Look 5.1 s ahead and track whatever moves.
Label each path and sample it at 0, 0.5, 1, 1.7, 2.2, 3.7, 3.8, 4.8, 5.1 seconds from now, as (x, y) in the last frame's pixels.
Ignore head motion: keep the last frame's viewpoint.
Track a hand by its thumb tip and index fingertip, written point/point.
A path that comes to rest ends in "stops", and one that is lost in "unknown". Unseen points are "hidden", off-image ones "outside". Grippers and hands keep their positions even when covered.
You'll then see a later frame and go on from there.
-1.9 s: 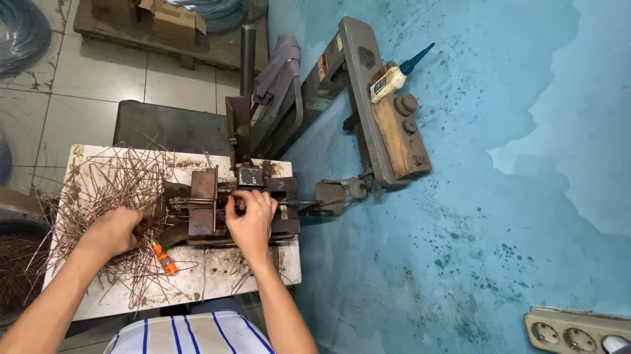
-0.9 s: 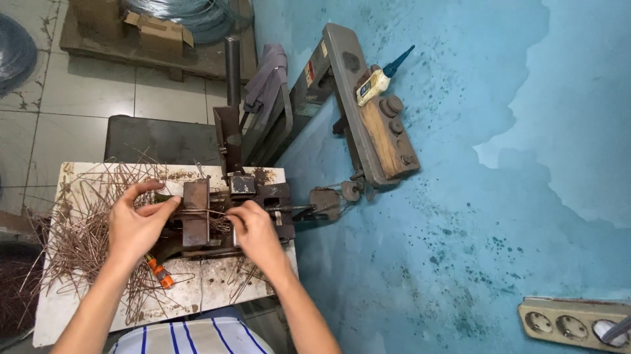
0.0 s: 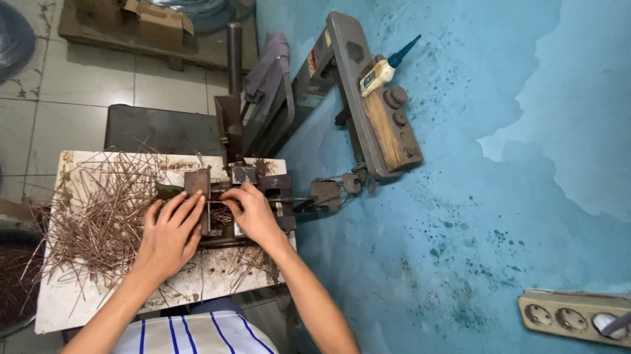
left hand: (198, 228)/(205, 200) (199, 226)/(207, 199) (201, 229)/(206, 203) (202, 227)/(205, 199) (221, 229)/(204, 202) (218, 233)/(215, 205) (219, 232)/(215, 203) (222, 226)/(207, 192) (220, 226)/(205, 195)
right hand: (225, 202)/(222, 199) (234, 207)/(223, 206) (230, 205)/(223, 202) (201, 234)/(222, 207) (230, 227)/(232, 205) (305, 200)/(312, 203) (303, 201)/(311, 204) (288, 200)/(307, 204) (292, 192)/(301, 194)

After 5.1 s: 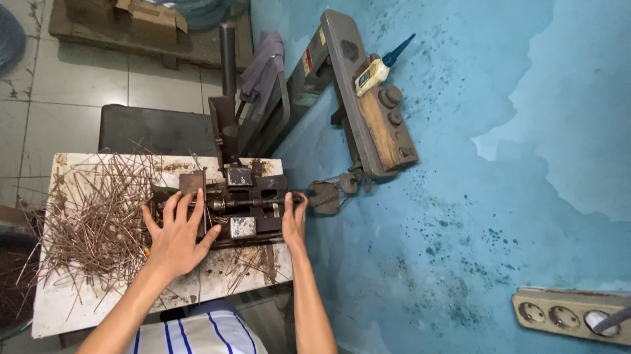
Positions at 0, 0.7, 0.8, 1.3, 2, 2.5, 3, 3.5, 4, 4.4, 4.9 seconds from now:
hinged metal clamp lever with tubular handle: (228, 97) (228, 97) (228, 97) (228, 97) (228, 97) (235, 117) (247, 221) stops
left hand: (218, 226)/(203, 194) (218, 228)/(203, 193) (217, 228)/(203, 193) (226, 223)/(205, 193) (198, 130)/(190, 131) (231, 116)/(243, 131) (238, 249)/(244, 200) (282, 312)/(284, 280) (271, 287)/(262, 285) stops
right hand: (290, 191)/(298, 193) (282, 195)/(306, 199) (283, 197)/(303, 200) (279, 197)/(299, 201) (277, 198)/(296, 199) (278, 201)/(294, 202) (277, 200)/(291, 200) (289, 233)/(293, 209) (332, 250)/(334, 253) (315, 145)/(317, 145) (312, 264)/(309, 259)

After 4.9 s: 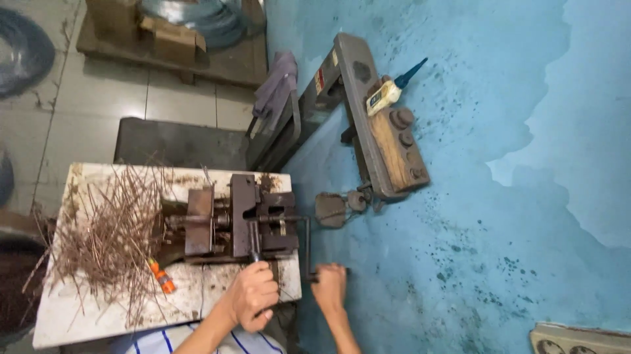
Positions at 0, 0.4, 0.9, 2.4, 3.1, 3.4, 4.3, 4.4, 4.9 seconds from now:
hinged metal clamp lever with tubular handle: (252, 234) (254, 235) (253, 234) (252, 233) (251, 235) (253, 235) (254, 230) (262, 217) (244, 127)
left hand: (273, 310)/(264, 307) (278, 309)/(267, 308) (275, 310)/(266, 309) (273, 310)/(268, 305) (270, 312)/(265, 307) (276, 312)/(269, 306) (234, 245)/(250, 211) (242, 222)/(254, 196) (229, 138)/(227, 151)
right hand: (318, 283)/(316, 277) (346, 187)/(350, 185) (293, 258)/(301, 235) (358, 230)/(352, 227) (303, 270)/(307, 266) (335, 276)/(330, 274) (310, 271)/(307, 269) (301, 269)/(304, 267) (316, 223)/(311, 226)

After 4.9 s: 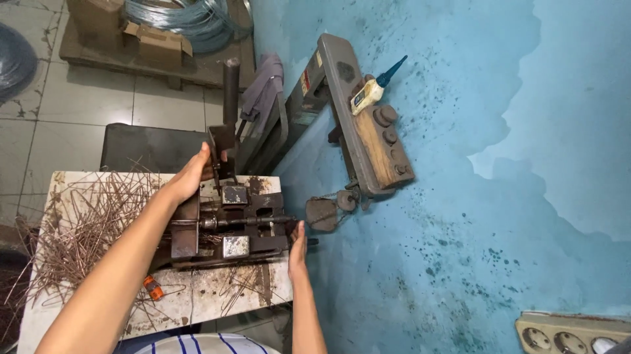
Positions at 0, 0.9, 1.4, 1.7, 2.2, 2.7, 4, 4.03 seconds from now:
left hand: (211, 138)/(211, 152) (207, 195)/(201, 183) (209, 201)/(203, 192) (207, 200)/(200, 191) (204, 196)/(193, 184) (184, 173)/(188, 185) (109, 244)/(132, 220) (108, 245)/(131, 220)
right hand: (303, 224)/(299, 227) (289, 201)/(287, 220) (292, 205)/(290, 223) (302, 205)/(296, 214) (307, 206)/(303, 212) (218, 226)/(221, 217) (210, 219)/(215, 208) (210, 219)/(215, 209)

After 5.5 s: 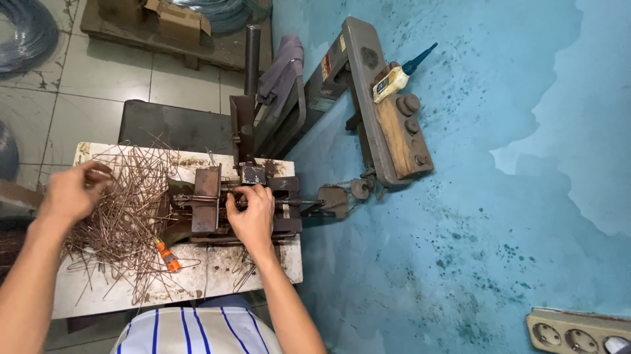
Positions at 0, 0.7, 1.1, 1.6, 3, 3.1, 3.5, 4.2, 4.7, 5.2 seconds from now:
small bunch of thin copper wires: (110, 183) (215, 202) (215, 200) (216, 201) (212, 199) (212, 200) (213, 199) (213, 200) (209, 200) (208, 200)
left hand: (103, 190)/(108, 172) (189, 197)/(184, 183) (186, 207)/(184, 192) (211, 224)/(213, 202) (225, 232)/(214, 193) (226, 233)/(220, 188) (222, 229)/(225, 201) (226, 229)/(229, 192) (227, 228)/(217, 191) (228, 229)/(216, 192)
right hand: (231, 196)/(236, 190) (253, 210)/(250, 203) (251, 205)/(247, 205) (252, 214)/(234, 204) (233, 248)/(241, 236) (262, 230)/(269, 222) (316, 188)/(319, 192) (311, 194)/(315, 198) (301, 197)/(317, 204) (289, 196)/(308, 203)

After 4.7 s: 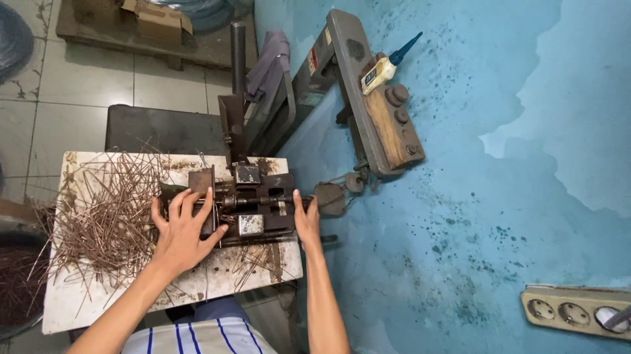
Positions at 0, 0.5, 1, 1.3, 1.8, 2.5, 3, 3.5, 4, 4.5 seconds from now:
hinged metal clamp lever with tubular handle: (238, 96) (238, 96) (238, 96) (238, 96) (241, 103) (255, 216) stops
left hand: (225, 227)/(213, 191) (226, 228)/(212, 192) (227, 227)/(213, 191) (216, 176)/(196, 171) (238, 102)/(245, 120) (244, 251)/(260, 200) (287, 290)/(273, 282) (284, 287)/(274, 282) stops
right hand: (297, 192)/(313, 198) (286, 191)/(305, 197) (286, 192)/(310, 197) (291, 191)/(298, 197) (293, 192)/(301, 197) (318, 197)/(311, 200) (298, 233)/(302, 218) (348, 200)/(360, 216) (299, 195)/(297, 184) (356, 178)/(352, 186)

